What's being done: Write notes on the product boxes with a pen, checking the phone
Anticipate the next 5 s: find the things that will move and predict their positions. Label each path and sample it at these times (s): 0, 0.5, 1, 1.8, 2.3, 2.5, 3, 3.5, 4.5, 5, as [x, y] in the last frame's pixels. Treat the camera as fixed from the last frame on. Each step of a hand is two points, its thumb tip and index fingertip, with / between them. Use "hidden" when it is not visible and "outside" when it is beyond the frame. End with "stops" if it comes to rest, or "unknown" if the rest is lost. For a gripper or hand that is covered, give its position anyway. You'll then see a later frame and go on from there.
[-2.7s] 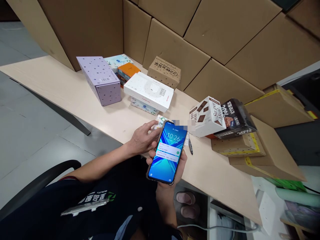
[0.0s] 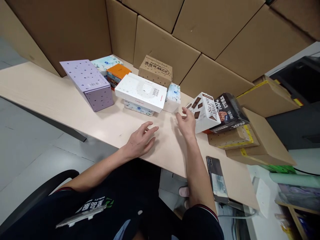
white Super Meal box: [203, 112] [201, 113] [195, 121] [181, 137] [177, 140] [172, 139] [174, 139] [170, 142] [175, 141] [170, 139]
left hand: [153, 137]/[157, 128] [153, 137]/[158, 129] [153, 137]/[158, 129] [157, 137]/[162, 122] [156, 135]/[161, 122] [155, 134]/[160, 122] [155, 136]/[160, 121] [141, 126]/[153, 120] [155, 134]/[158, 123] [153, 128]/[155, 134]
right hand: [179, 112]/[183, 106] [198, 118]/[216, 114] unknown

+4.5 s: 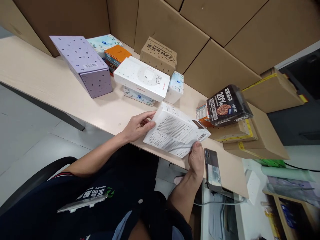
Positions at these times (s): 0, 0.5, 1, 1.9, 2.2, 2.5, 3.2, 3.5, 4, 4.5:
smartphone: [213, 170] [213, 170] [213, 170] [213, 170] [213, 170] [213, 170] [213, 170] [213, 170] [213, 170] [212, 160]
white Super Meal box: [176, 131] [170, 129] [166, 126] [169, 126] stops
black pen: hidden hidden [189, 137] [206, 135] [205, 132] [203, 131] [202, 129] [209, 135] [190, 125] hidden
left hand: [155, 123]/[159, 113] [153, 117]/[155, 124] [149, 119]/[152, 112] [160, 142]/[163, 134] [160, 141]/[162, 134] [160, 141]/[162, 134] [159, 141]/[162, 135] [159, 141]/[162, 135] [159, 141]/[162, 134] [160, 138]/[162, 132]
right hand: [199, 140]/[189, 130] [193, 133]/[182, 133] [187, 128]/[188, 132] [194, 123]/[197, 121] [193, 121]/[193, 126] [191, 122]/[190, 126] [190, 122]/[189, 127] [200, 122]/[198, 126] [188, 135]/[184, 127] [201, 150]/[217, 147]

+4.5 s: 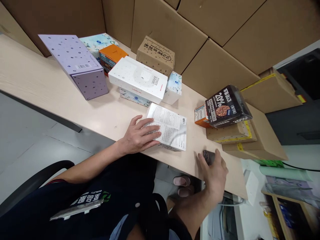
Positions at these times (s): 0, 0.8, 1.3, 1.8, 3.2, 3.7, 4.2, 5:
smartphone: [211, 163] [230, 169] [195, 158] [184, 154] [218, 162] [209, 164] stops
white Super Meal box: [167, 127] [166, 129] [166, 129] [163, 128] [167, 127] [167, 127] [172, 129] [185, 102]
left hand: [158, 141]/[160, 135] [157, 140]/[159, 134] [156, 141]/[160, 135] [157, 141]/[160, 134] [156, 141]/[160, 135] [148, 126]/[150, 114] [151, 137]/[155, 119] [164, 127]/[164, 106]
right hand: [199, 153]/[216, 149] [244, 175]/[224, 155] [209, 152]/[191, 140] [199, 145]/[178, 137] [211, 163]/[222, 159] [206, 161]/[214, 158] [183, 149]/[179, 147] [188, 121]/[193, 114]

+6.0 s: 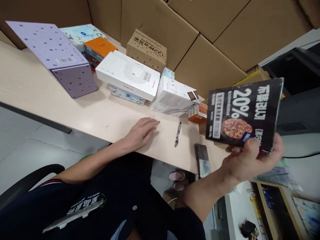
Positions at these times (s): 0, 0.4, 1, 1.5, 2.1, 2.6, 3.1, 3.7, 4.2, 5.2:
black pen: [178, 134] [178, 134] [178, 134] [178, 134] [178, 134] [178, 134] [181, 129] [192, 140] [183, 135] [189, 137]
black 20% food box: [210, 109] [161, 132] [158, 127] [163, 123] [158, 128] [159, 128] [157, 127] [158, 130] stops
left hand: [153, 129]/[159, 123] [142, 120]/[146, 115] [144, 121]/[143, 113] [142, 130]/[143, 118] [135, 121]/[142, 120] [137, 130]/[144, 119] [139, 132]/[144, 119] [148, 137]/[149, 131] [152, 144]/[158, 136] [152, 145]/[158, 136]

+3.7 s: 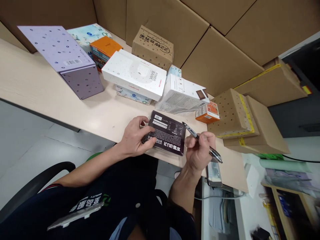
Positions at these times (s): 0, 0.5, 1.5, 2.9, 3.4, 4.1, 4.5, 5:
smartphone: [214, 171] [214, 171] [214, 171] [210, 161] [209, 168] [169, 151] [169, 150] [171, 149]
black pen: [202, 142] [191, 137] [198, 139] [187, 128] stops
black 20% food box: [166, 133] [165, 133] [166, 133] [167, 132] [167, 132] [155, 121] stops
left hand: [155, 139]/[155, 132] [158, 145]/[165, 137] [158, 146]/[165, 137] [160, 147]/[163, 136] [159, 147]/[163, 136] [155, 147]/[158, 139] [155, 147]/[156, 140] [156, 147]/[160, 139]
right hand: [202, 134]/[200, 136] [176, 126]/[175, 128] [187, 125]/[185, 125] [204, 159]/[220, 157] [224, 165]/[201, 150] [183, 140]/[164, 135] [181, 139]/[162, 135] [183, 138]/[162, 129]

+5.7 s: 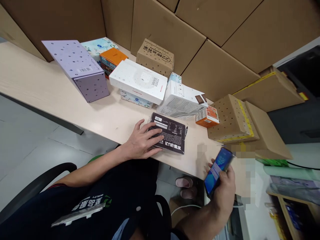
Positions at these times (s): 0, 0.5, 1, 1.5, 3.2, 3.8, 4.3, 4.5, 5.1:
black 20% food box: [167, 133] [168, 134] [166, 134] [182, 120] [181, 111] stops
small orange and white box: [207, 117] [207, 117] [207, 117] [207, 117] [217, 145] [165, 130] stops
left hand: [160, 149]/[164, 138] [158, 145]/[163, 132] [152, 132]/[153, 121] [156, 127]/[162, 109] [160, 131]/[165, 126] [153, 124]/[157, 121] [155, 125]/[156, 120] [155, 126]/[157, 120] [158, 136]/[163, 118]
right hand: [219, 169]/[220, 158] [208, 167]/[220, 164] [186, 147]/[179, 147] [187, 133]/[188, 130] [217, 153]/[224, 142] [164, 147]/[179, 129] [171, 142]/[174, 131] [170, 144]/[175, 133] [165, 148]/[176, 135]

